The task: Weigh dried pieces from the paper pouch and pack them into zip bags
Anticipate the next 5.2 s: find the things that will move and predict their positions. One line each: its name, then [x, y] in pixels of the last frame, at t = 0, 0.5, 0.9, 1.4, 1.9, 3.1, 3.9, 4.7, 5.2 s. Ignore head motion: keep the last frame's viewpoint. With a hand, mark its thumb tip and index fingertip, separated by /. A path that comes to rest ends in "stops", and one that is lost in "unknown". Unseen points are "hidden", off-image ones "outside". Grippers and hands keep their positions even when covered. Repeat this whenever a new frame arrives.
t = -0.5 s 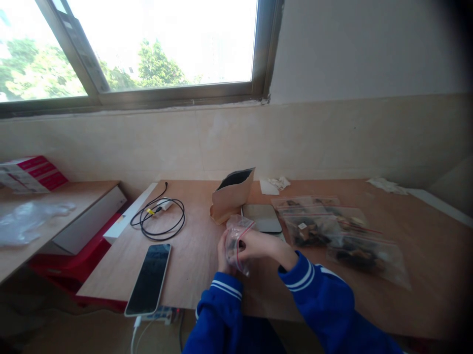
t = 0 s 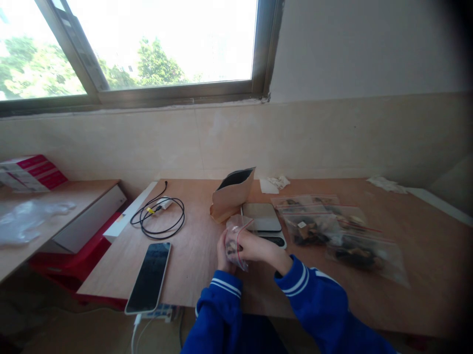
clear zip bag with red seal: [236, 243] [234, 239] [232, 235] [227, 229] stops
handful of dark and pale dried pieces: [235, 248] [238, 234] [241, 230] [255, 183] [234, 157] [232, 173] hidden hidden hidden
right hand: [230, 258]/[227, 250] [228, 242]/[228, 237] [232, 239]/[231, 231] [250, 179]/[250, 177] [226, 160]/[229, 156] [227, 172]/[229, 175] [232, 183]/[223, 183] [227, 178]/[227, 183] [222, 163]/[225, 175]

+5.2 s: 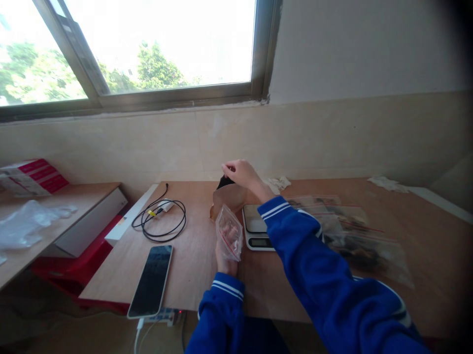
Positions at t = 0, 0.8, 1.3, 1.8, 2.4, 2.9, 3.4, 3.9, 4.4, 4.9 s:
clear zip bag with red seal: [230, 233] [230, 233] [229, 233] [238, 235] [242, 238] [227, 236] [226, 231] [223, 238] [225, 243] [225, 243]
clear zip bag with red seal: [319, 229] [319, 229] [319, 229] [319, 229] [319, 229] [319, 229] [328, 235] [353, 238] [357, 327] [364, 337]
brown paper pouch: [230, 196] [230, 196] [233, 191] [236, 189] stops
right hand: [223, 165]/[226, 176] [227, 156]/[227, 167] [218, 177]/[228, 182] [238, 202]/[241, 200] [252, 247]/[254, 239] [296, 242]/[296, 232] [300, 244]/[306, 233] [329, 249]/[326, 239] [314, 287]/[297, 285] [280, 284]/[279, 287]

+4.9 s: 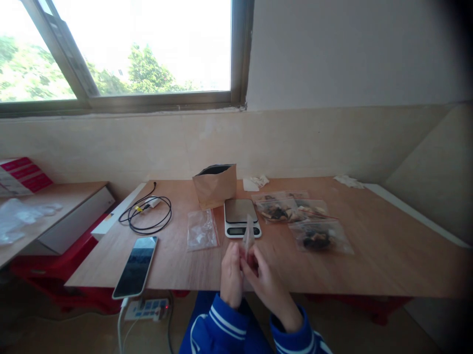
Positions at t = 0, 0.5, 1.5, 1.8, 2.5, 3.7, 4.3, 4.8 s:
clear zip bag with red seal: [248, 246] [246, 248] [266, 254] [260, 252] [250, 252] [242, 221] [219, 216] [215, 214]
left hand: [236, 245]/[245, 259] [245, 250]/[246, 260] [213, 243]/[216, 236] [236, 242]/[239, 245] [252, 246]/[251, 259] [226, 212]/[238, 216] [216, 217]/[220, 212] [215, 217]/[218, 211]
right hand: [243, 258]/[244, 263] [252, 254]/[241, 248] [269, 246]/[266, 258] [259, 249]/[255, 258] [252, 253]/[246, 258] [268, 243]/[257, 254] [218, 213]/[212, 210] [212, 222]/[210, 217]

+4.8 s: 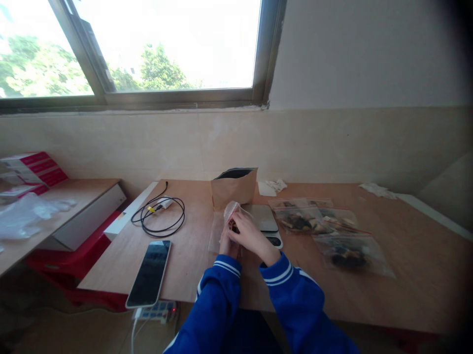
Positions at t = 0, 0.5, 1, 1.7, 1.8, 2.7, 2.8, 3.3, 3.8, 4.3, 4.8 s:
handful of dark and brown dried pieces: [234, 226] [233, 229] [237, 226] [243, 226] [241, 226] [248, 182] [242, 163] [236, 166] [240, 174] hidden hidden
right hand: [230, 228]/[228, 222] [230, 237]/[226, 228] [230, 230]/[235, 228] [239, 227]/[231, 217] [239, 228]/[229, 218] [244, 183]/[242, 174] [242, 166]/[238, 157] [236, 170]/[227, 168] [242, 177]/[235, 179] [239, 174]/[231, 173] [235, 217]/[227, 219]

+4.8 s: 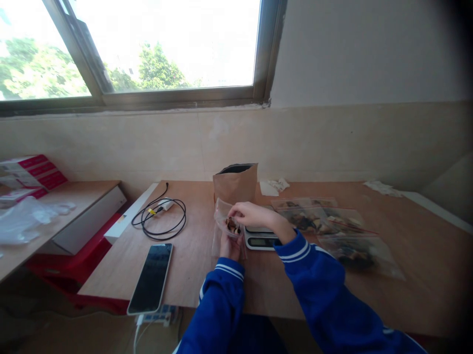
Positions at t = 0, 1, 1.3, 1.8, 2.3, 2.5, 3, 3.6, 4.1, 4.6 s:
small bunch of brown dried pieces: [231, 224] [234, 217] [236, 217] [234, 218] [235, 214] [240, 206] [232, 215] [239, 207] [245, 157] [243, 171]
right hand: [237, 219]/[229, 221] [235, 215]/[227, 213] [238, 213]/[228, 215] [232, 229]/[226, 217] [235, 221]/[230, 215] [235, 213]/[233, 207] [230, 224]/[225, 216] [234, 213]/[232, 205] [240, 160]/[240, 154] [242, 174]/[234, 170]

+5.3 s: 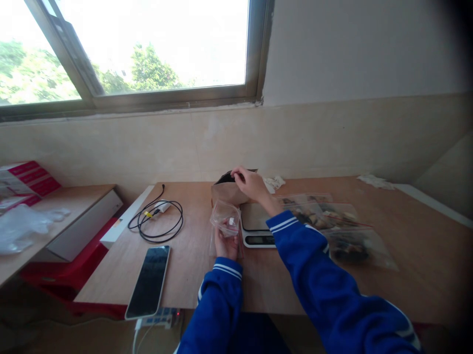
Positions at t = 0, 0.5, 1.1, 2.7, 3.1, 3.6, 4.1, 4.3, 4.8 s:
thin tan dried slice: hidden hidden hidden hidden hidden hidden [243, 203] [244, 162] [235, 167]
left hand: [221, 223]/[227, 220] [219, 224]/[225, 219] [225, 223]/[229, 217] [238, 230]/[232, 214] [236, 229]/[231, 215] [236, 231]/[231, 215] [232, 229]/[227, 214] stops
right hand: [235, 177]/[230, 175] [236, 179]/[228, 174] [231, 207]/[226, 211] [239, 230]/[237, 227] [238, 224]/[237, 225] [238, 227]/[236, 225] [245, 196]/[242, 197] [248, 160]/[246, 160] [239, 165]/[234, 164]

